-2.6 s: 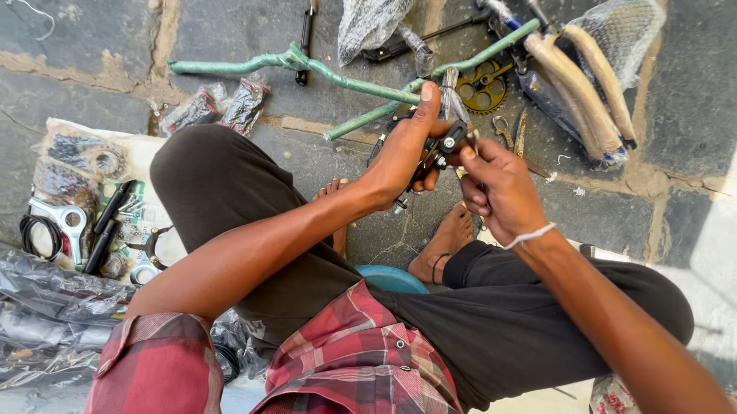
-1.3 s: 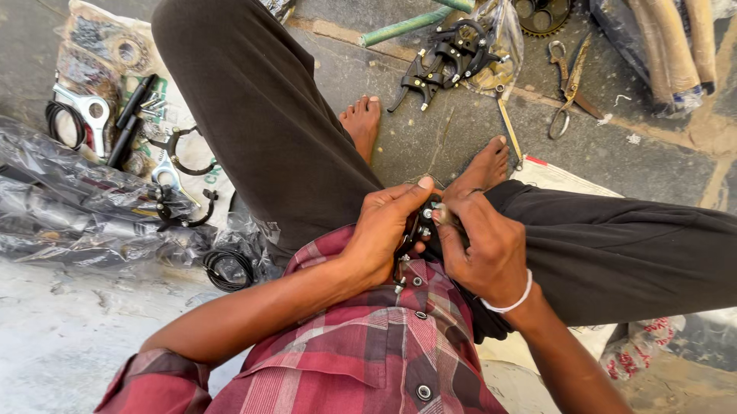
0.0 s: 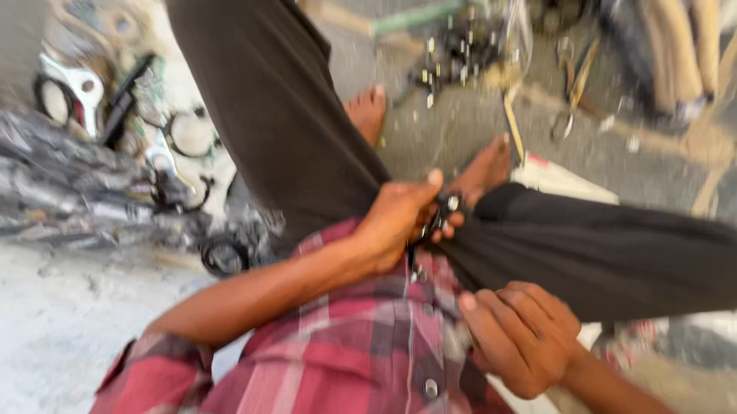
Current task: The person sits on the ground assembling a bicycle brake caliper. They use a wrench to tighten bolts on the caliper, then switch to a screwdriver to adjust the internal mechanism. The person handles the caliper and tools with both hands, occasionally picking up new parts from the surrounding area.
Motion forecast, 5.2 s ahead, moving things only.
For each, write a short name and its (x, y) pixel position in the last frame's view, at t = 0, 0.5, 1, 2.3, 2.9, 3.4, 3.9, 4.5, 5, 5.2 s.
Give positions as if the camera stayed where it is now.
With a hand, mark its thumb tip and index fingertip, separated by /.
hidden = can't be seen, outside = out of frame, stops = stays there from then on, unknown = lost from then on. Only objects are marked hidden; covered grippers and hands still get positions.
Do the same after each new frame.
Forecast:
small silver wrench: hidden (461, 204) (473, 199) (486, 209) (472, 217) (483, 208) (476, 223) (485, 212) (462, 215) (485, 221)
left hand: (437, 175)/(451, 204) (439, 174)/(455, 201) (442, 174)/(456, 200) (444, 175)/(462, 201) (446, 179)/(465, 204) (450, 182)/(463, 210) (448, 186)/(464, 212) (453, 182)/(469, 213) (441, 174)/(459, 200) (449, 181)/(464, 209)
right hand: (450, 285)/(459, 273) (457, 219)/(469, 206) (450, 214)/(473, 198) (510, 206)/(504, 197) (486, 226)/(484, 223) (507, 210)/(503, 198) (489, 230)/(490, 228) (505, 219)/(505, 209) (462, 224)/(459, 230) (489, 235)/(488, 236)

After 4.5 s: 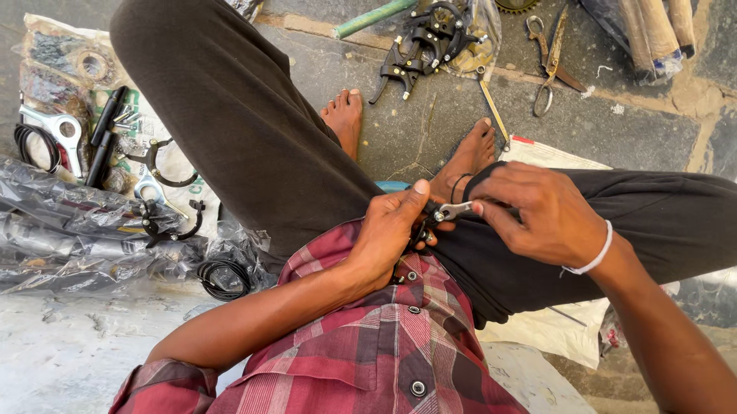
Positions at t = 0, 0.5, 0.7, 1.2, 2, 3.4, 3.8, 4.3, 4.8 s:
black bicycle brake caliper: (425, 225) (416, 218) (426, 223) (418, 221) (422, 223) (415, 216) (422, 224) (418, 223) (385, 241)
small silver wrench: (457, 209) (437, 214) (461, 218) (442, 213) (448, 212) (447, 208) (453, 209) (446, 213) (448, 204)
left hand: (423, 183)/(445, 212) (411, 176)/(433, 199) (419, 182)/(439, 208) (414, 181)/(434, 202) (418, 181)/(439, 206) (406, 177)/(430, 197) (420, 182)/(440, 208) (420, 184)/(435, 202) (361, 160)/(379, 172)
right hand: (477, 214)/(477, 204) (438, 224)/(437, 230) (466, 231)/(466, 233) (446, 220)/(445, 229) (463, 217)/(471, 215) (453, 214)/(460, 220) (454, 222)/(461, 208) (440, 214)/(457, 210) (428, 219)/(423, 221)

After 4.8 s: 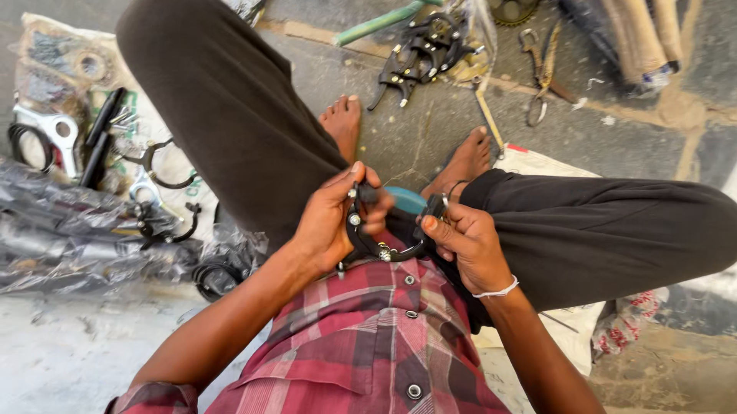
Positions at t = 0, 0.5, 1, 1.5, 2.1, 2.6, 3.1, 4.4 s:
black bicycle brake caliper: (382, 244) (398, 226) (402, 237) (405, 243) (380, 213) (379, 219) (388, 243) (401, 240)
small silver wrench: (444, 207) (445, 204) (423, 233) (430, 235) (416, 239) (412, 253) hidden (434, 254)
left hand: (359, 164)/(377, 175) (396, 179)/(413, 211) (406, 193)/(413, 224) (414, 207)/(416, 236) (403, 209)/(407, 233) (399, 224)/(406, 241) (428, 259)/(415, 267) (401, 190)/(416, 213)
right hand: (425, 222)/(420, 224) (446, 232)/(434, 220) (432, 247)/(427, 257) (453, 241)/(444, 229) (440, 253)/(443, 238) (415, 268)/(464, 245) (426, 289)/(440, 271) (426, 255)/(422, 265)

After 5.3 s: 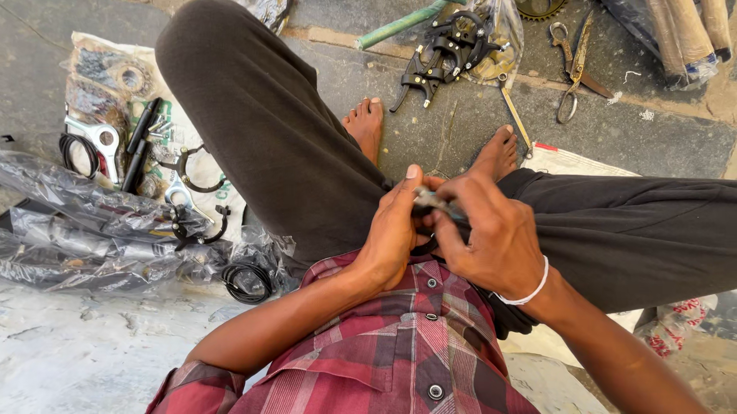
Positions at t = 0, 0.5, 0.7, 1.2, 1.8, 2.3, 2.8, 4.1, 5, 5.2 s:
black bicycle brake caliper: (424, 224) (441, 222) (435, 220) (440, 215) (438, 221) (440, 224) (443, 228) (443, 234) (437, 222) (439, 225)
small silver wrench: (438, 204) (464, 191) (460, 198) (478, 195) (468, 209) (462, 221) (481, 216) (475, 224) stops
left hand: (412, 169)/(441, 187) (421, 172)/(447, 197) (427, 166)/(450, 197) (427, 159)/(458, 204) (420, 168)/(459, 200) (421, 172)/(459, 205) (427, 173)/(463, 213) (435, 185)/(467, 217) (417, 170)/(454, 200) (418, 170)/(457, 199)
right hand: (440, 212)/(445, 196) (456, 199)/(460, 192) (446, 207)/(450, 199) (465, 210)/(465, 200) (446, 218)/(463, 205) (451, 222)/(460, 212) (513, 218)/(496, 206) (503, 229)/(495, 213) (504, 224)/(501, 212) (649, 202)/(624, 185)

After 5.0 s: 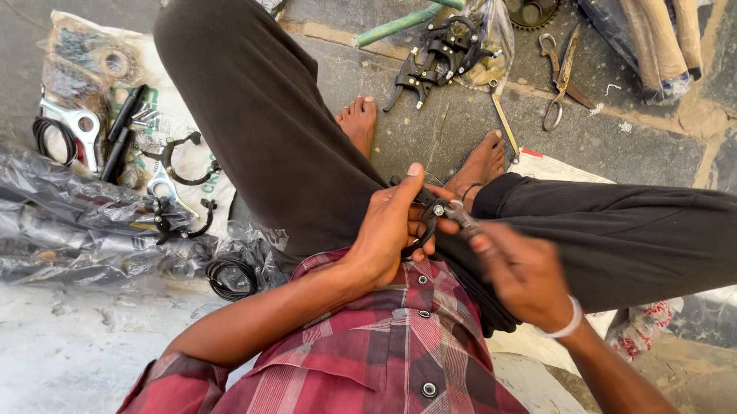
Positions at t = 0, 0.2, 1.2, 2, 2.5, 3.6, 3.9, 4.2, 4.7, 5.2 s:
black bicycle brake caliper: (428, 219) (431, 221) (430, 227) (427, 222) (427, 221) (434, 232) (432, 230) (434, 234) (438, 233) (429, 226)
small silver wrench: (465, 221) (465, 218) (465, 204) (445, 210) hidden (472, 223) (460, 220) (463, 232) (465, 223) (456, 220)
left hand: (410, 166)/(445, 198) (412, 166)/(448, 196) (417, 175)/(448, 208) (413, 167)/(446, 200) (407, 164)/(441, 199) (423, 178)/(455, 216) (419, 179)/(450, 211) (423, 181)/(454, 213) (438, 183)/(459, 219) (426, 180)/(449, 208)
right hand: (495, 221)/(492, 209) (631, 202)/(609, 185) (496, 202)/(495, 189) (483, 215)/(479, 217) (487, 222)/(481, 224) (497, 225)/(494, 216) (479, 222)/(485, 220) (470, 235)/(474, 234) (481, 225)/(481, 210) (449, 222)/(466, 221)

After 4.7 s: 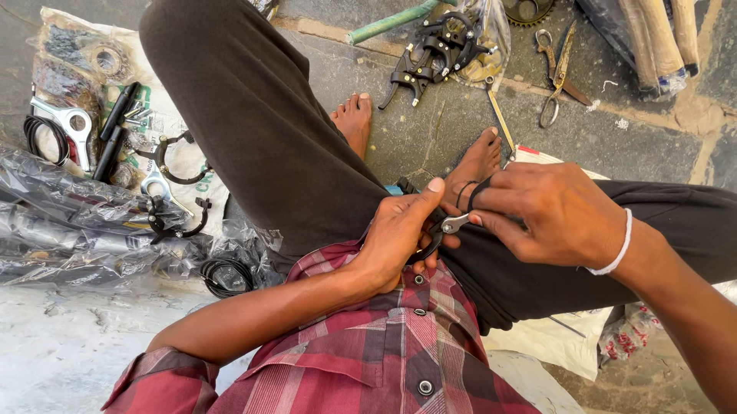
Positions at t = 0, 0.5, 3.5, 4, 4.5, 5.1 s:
black bicycle brake caliper: (433, 232) (425, 225) (232, 222) (225, 224) hidden hidden
small silver wrench: (459, 222) (451, 219) hidden hidden outside outside
left hand: (433, 182)/(455, 218) (421, 179)/(444, 207) (242, 232)/(225, 224) (188, 182)/(187, 183) outside/(134, 3) (478, 15)/outside
right hand: (476, 224)/(476, 209) (444, 221)/(461, 219) unknown

